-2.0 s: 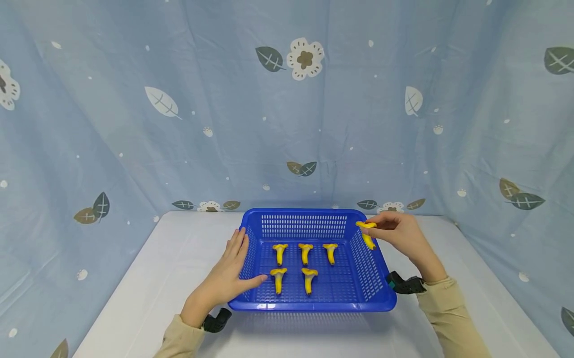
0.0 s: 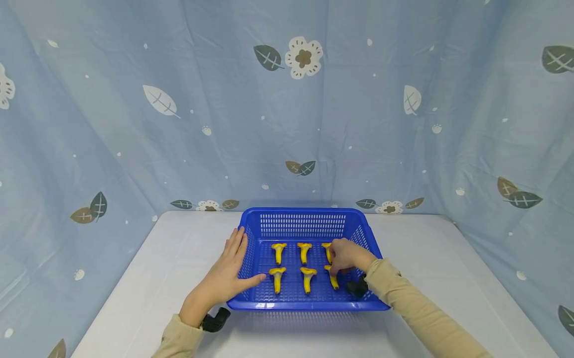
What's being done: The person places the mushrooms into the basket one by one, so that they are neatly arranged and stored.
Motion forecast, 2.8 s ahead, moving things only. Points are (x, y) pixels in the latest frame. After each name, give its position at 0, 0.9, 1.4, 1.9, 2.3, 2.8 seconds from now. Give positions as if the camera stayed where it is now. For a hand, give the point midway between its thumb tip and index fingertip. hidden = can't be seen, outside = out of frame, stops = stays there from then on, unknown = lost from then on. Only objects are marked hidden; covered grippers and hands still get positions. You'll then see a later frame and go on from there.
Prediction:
right hand: (331, 273) (338, 274) (336, 276) (336, 275) (337, 267) (344, 249)

